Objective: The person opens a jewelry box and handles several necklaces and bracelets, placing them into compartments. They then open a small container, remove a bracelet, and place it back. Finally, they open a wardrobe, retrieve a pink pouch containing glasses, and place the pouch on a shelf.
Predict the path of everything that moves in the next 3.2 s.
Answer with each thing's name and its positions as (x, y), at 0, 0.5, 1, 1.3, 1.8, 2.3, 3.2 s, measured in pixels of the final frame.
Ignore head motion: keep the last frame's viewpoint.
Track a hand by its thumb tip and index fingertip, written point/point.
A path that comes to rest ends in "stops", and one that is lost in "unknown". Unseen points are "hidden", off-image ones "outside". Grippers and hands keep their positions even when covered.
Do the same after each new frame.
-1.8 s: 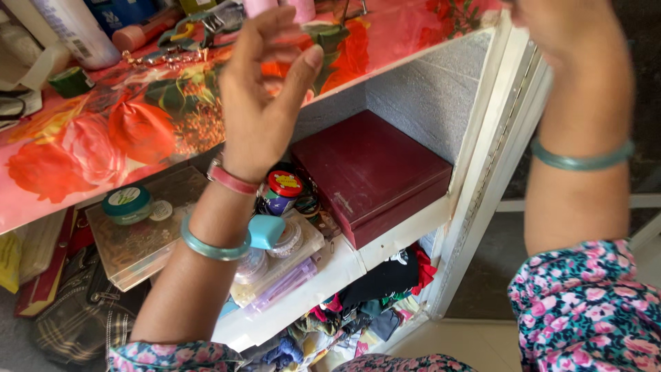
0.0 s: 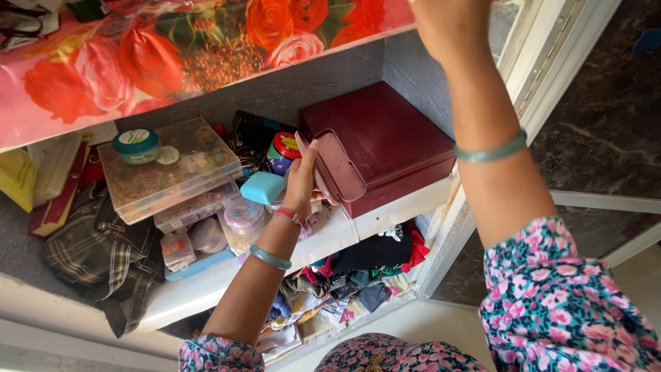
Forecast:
pink glasses case: (334, 167) (338, 161) (351, 167) (360, 170) (351, 176) (345, 181) (328, 185)
round tinted glasses: hidden hidden hidden (392, 146) (363, 169) (356, 173) hidden
left hand: (312, 143)/(318, 158) (315, 131)/(325, 150) (328, 134)/(340, 156) (339, 137)/(348, 161) (342, 145)/(351, 171) (335, 148)/(341, 169) (327, 165)/(305, 166)

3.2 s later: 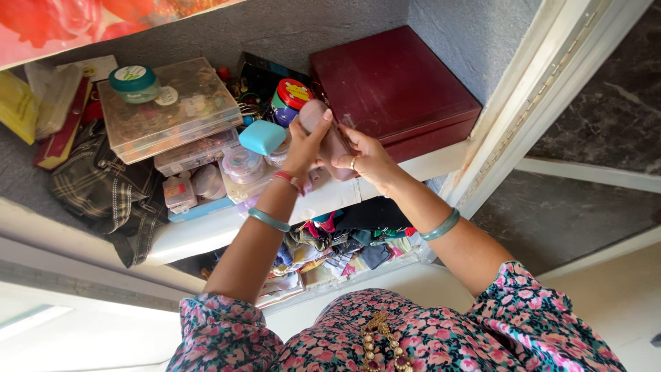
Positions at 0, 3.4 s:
left hand: (328, 117)/(308, 116) (227, 122)/(213, 92)
right hand: (333, 161)/(335, 126) (338, 86)/(340, 87)

